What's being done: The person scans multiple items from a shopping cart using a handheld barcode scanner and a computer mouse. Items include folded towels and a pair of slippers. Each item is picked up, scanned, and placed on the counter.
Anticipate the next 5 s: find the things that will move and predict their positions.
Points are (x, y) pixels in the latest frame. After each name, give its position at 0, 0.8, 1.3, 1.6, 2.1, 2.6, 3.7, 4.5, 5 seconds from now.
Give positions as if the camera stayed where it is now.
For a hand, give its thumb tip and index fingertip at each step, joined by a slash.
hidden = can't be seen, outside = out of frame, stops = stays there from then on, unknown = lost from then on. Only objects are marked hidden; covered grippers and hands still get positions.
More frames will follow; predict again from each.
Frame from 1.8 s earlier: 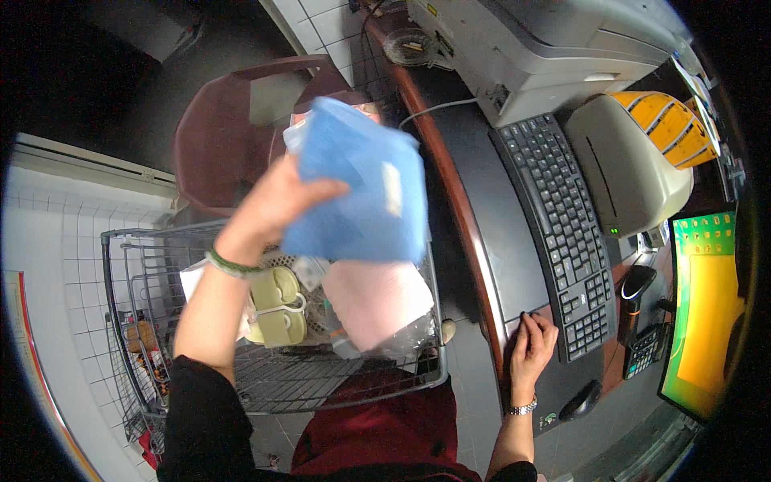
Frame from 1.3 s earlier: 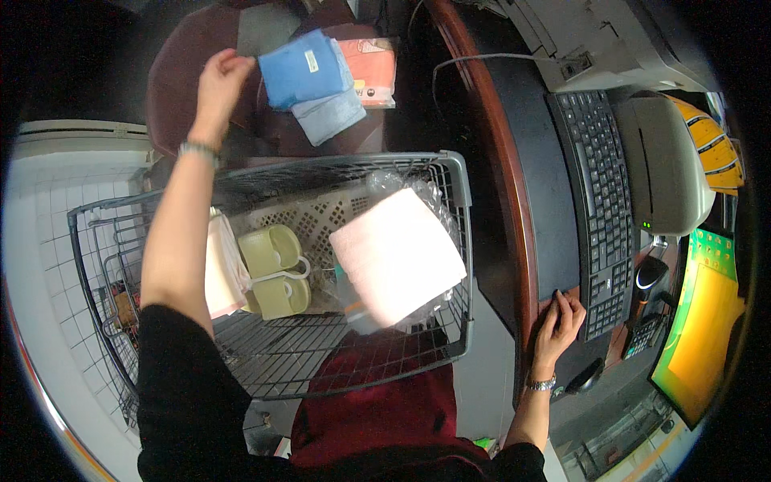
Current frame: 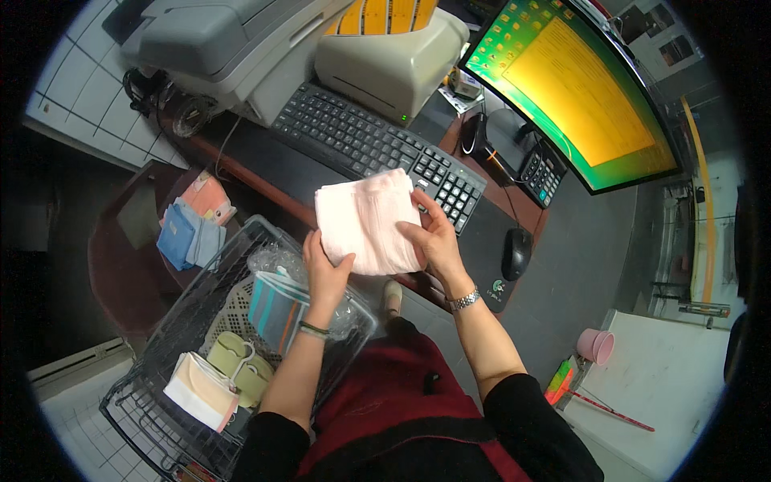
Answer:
folded pale pink towel: (370, 224) (375, 229) (372, 228) (372, 229) (379, 235) (381, 235) (386, 231) stops
black handheld barcode scanner: (479, 142) (479, 142) (479, 142) (479, 142) (479, 142) (479, 142) (479, 141) (477, 201) (480, 203)
left hand: (348, 252)/(324, 231) (372, 228)/(348, 207) (382, 237)/(378, 216) (383, 232)/(377, 205) (374, 220)/(376, 220) (376, 226)/(382, 227) (374, 226)/(378, 224) (378, 227)/(383, 222) (380, 224)/(386, 221)
right hand: (400, 228)/(413, 195) (409, 220)/(410, 207) (399, 235)/(394, 212) (396, 226)/(393, 224) (387, 232)/(398, 235) (394, 223)/(393, 229) (482, 155)/(491, 122) (482, 231)/(456, 179) (483, 232)/(458, 179)

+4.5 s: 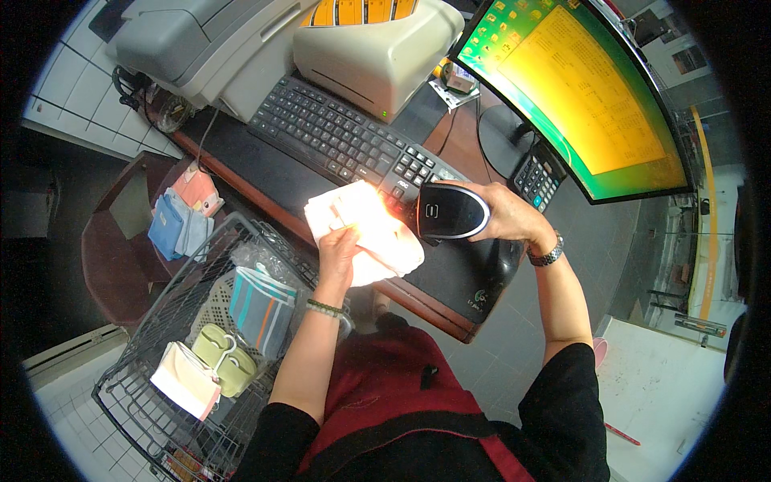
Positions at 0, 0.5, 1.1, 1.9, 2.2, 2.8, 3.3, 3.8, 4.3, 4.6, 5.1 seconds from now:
black handheld barcode scanner: (455, 211) (458, 213) (457, 216) (466, 151) (464, 152) (473, 160) stops
right hand: (461, 241)/(436, 183) (463, 242)/(437, 183) (459, 242)/(438, 185) (463, 171)/(480, 131) (462, 171)/(478, 132) (488, 251)/(511, 237) (492, 260)/(507, 251) stops

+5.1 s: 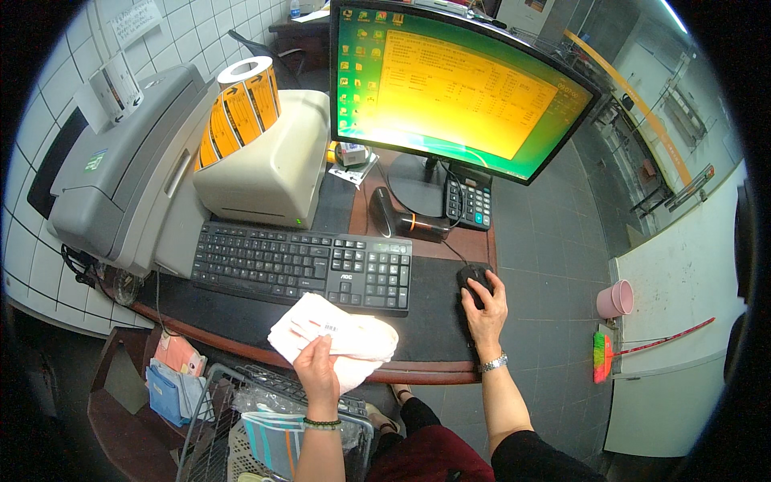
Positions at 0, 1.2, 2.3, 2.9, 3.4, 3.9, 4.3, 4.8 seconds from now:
black computer mouse: (473, 286) (475, 285) (476, 285) (476, 286) (479, 284) (485, 282) stops

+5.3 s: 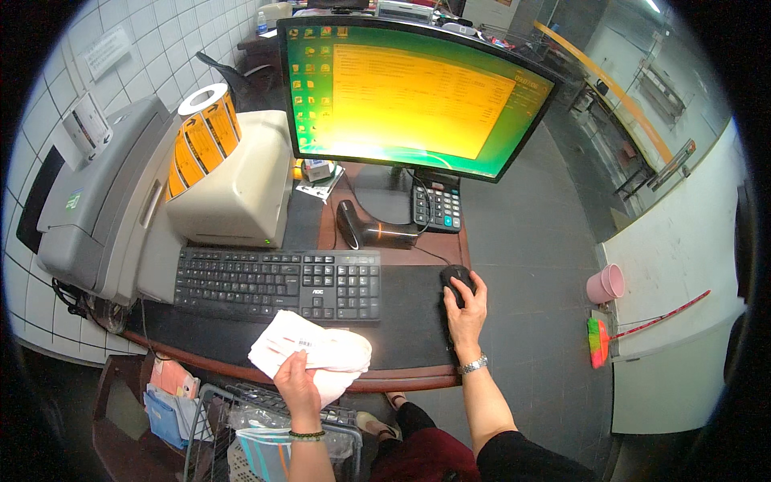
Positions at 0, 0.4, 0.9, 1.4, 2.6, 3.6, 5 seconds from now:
black handheld barcode scanner: (365, 229) (365, 229) (365, 229) (365, 229) (365, 229) (365, 229) (356, 292)
left hand: (298, 353)/(306, 351) (299, 354)/(307, 352) (299, 353)/(307, 350) (300, 354)/(307, 350) (299, 354)/(308, 353) (304, 350)/(311, 344) (306, 338)/(316, 334)
right hand: (448, 291)/(455, 280) (447, 291)/(455, 280) (448, 291)/(455, 280) (448, 291)/(455, 281) (444, 298)/(449, 286) (409, 265)/(405, 238) (388, 306)/(334, 272)

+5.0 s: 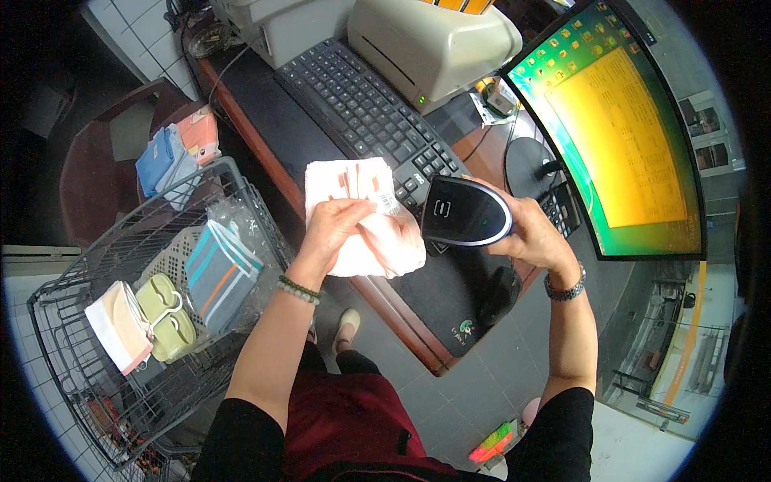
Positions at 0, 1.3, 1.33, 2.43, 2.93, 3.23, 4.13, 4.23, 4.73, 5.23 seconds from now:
black handheld barcode scanner: (467, 212) (502, 170) stops
left hand: (368, 203)/(375, 209) (356, 206)/(364, 209) (356, 206)/(364, 209) (360, 205)/(367, 207) (352, 204)/(360, 208) stops
right hand: (475, 250)/(465, 179) (508, 210)/(532, 185) (504, 216)/(528, 192) (509, 282)/(526, 273) (518, 282)/(535, 273) (476, 293)/(503, 286) (482, 285)/(502, 277) stops

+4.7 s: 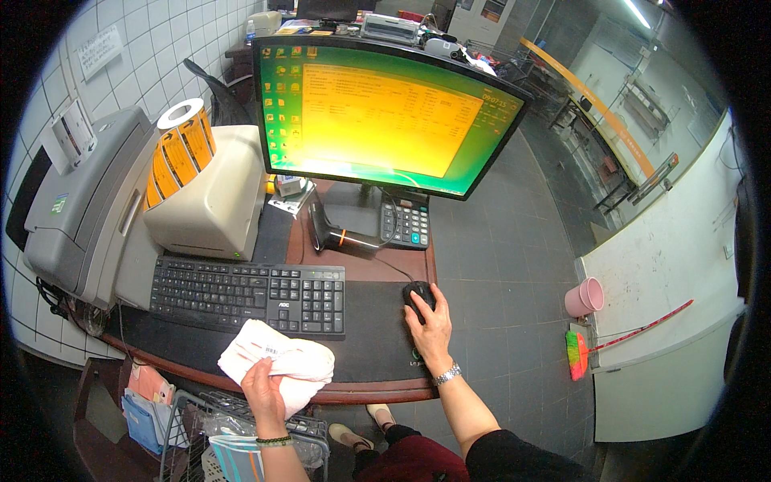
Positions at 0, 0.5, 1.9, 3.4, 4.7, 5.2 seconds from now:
black handheld barcode scanner: (334, 234) (334, 234) hidden hidden (321, 215) (315, 303)
black computer mouse: (419, 302) (420, 302) (416, 304) (416, 305) (406, 318) (406, 318)
left hand: (263, 360)/(270, 357) (263, 360)/(270, 358) (267, 361)/(273, 358) (268, 361)/(274, 357) (273, 352)/(281, 347) (278, 344)/(285, 341)
right hand: (407, 311)/(414, 294) (409, 311)/(415, 294) (409, 313)/(413, 298) (410, 313)/(413, 298) (339, 236)/(324, 195) (353, 313)/(310, 289)

